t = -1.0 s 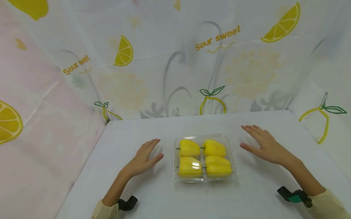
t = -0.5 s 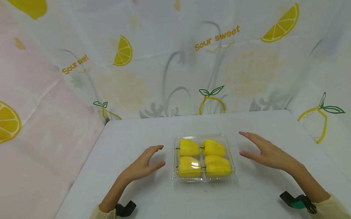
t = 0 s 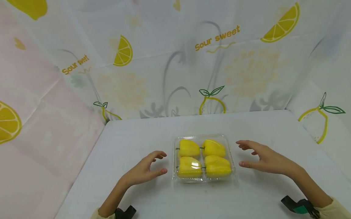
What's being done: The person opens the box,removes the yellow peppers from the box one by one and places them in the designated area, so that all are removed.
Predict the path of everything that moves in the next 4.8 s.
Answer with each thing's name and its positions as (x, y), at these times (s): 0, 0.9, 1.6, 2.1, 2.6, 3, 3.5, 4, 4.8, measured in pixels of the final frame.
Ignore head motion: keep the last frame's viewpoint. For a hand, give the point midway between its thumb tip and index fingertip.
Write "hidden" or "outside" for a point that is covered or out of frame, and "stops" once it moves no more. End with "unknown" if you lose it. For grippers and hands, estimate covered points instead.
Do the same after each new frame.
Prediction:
left hand: (164, 163) (170, 172) (170, 174) stops
right hand: (236, 153) (231, 164) (229, 164) (228, 164) (228, 164) (228, 165) (230, 166) (234, 180) (233, 181)

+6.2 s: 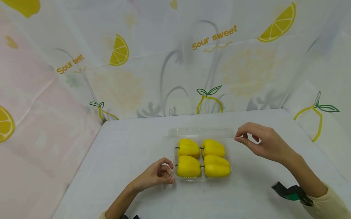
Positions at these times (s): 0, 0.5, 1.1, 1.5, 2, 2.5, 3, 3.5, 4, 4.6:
right hand: (235, 141) (231, 119) (226, 102) (220, 108) (217, 119) (216, 124) (217, 126) (220, 129) (223, 133) (226, 142)

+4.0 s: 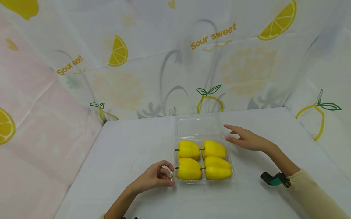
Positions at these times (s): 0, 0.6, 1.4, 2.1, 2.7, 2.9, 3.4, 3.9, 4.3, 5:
left hand: (170, 178) (170, 178) (170, 178) (171, 178) (170, 177) (169, 172) (174, 168) (181, 169) (183, 170) (184, 169)
right hand: (223, 133) (226, 142) (229, 155) (230, 162) stops

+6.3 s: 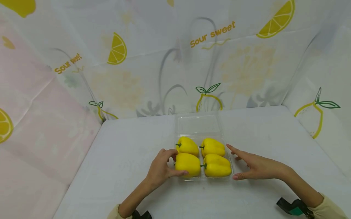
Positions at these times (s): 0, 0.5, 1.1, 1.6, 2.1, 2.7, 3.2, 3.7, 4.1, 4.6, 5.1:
yellow bell pepper: (188, 165) (185, 163) (175, 157) (165, 152) (159, 148) (158, 150) (158, 150) (159, 150) (157, 149) stops
left hand: (180, 165) (177, 162) (166, 158) (157, 153) (151, 150) (150, 150) (151, 151) (150, 149) (147, 148) (145, 145) (145, 143)

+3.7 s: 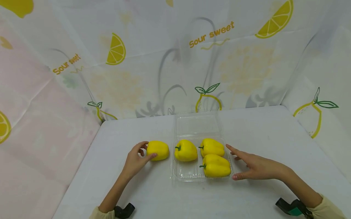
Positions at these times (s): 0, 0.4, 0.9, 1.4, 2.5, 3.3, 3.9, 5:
left hand: (149, 150) (147, 149) (144, 146) (145, 143) (159, 147) (178, 157) (182, 157) (200, 165)

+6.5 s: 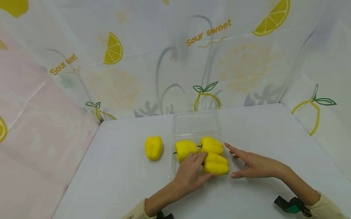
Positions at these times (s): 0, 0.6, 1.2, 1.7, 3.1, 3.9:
yellow bell pepper: (216, 164) (210, 162) (198, 160) (188, 157) (149, 147) (132, 149)
left hand: (210, 165) (203, 163) (190, 161) (180, 159) (140, 150) (122, 151)

